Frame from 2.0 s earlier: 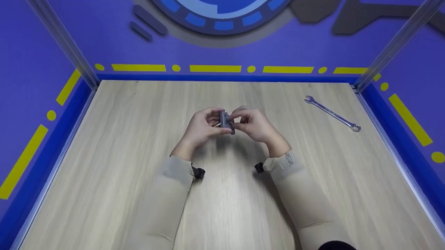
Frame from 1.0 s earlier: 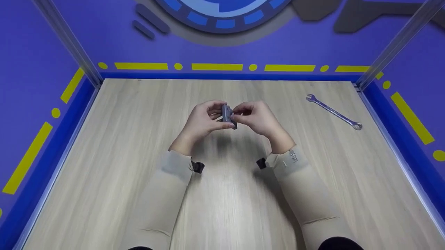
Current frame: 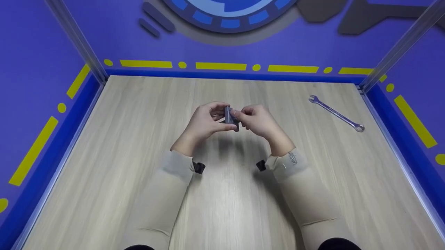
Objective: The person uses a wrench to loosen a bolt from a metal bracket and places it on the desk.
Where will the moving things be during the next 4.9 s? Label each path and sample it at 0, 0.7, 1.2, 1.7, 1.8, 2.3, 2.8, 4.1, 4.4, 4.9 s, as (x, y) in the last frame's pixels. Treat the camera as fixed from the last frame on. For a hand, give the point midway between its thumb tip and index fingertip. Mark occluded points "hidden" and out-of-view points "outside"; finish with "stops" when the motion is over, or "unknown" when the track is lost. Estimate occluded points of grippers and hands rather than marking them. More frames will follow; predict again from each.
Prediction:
right hand: (238, 121) (238, 121) (241, 119) (241, 118) (241, 118) (245, 121) (244, 122) (244, 123) (248, 112) (244, 123)

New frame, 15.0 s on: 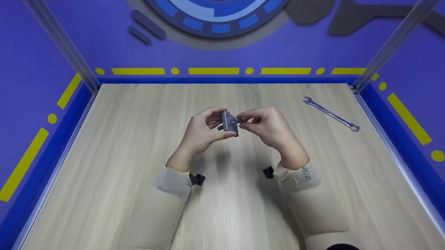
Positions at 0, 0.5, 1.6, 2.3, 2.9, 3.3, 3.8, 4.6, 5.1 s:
right hand: (241, 125) (240, 126) (243, 128) (243, 126) (244, 128) (244, 121) (243, 126) (248, 119) (243, 126)

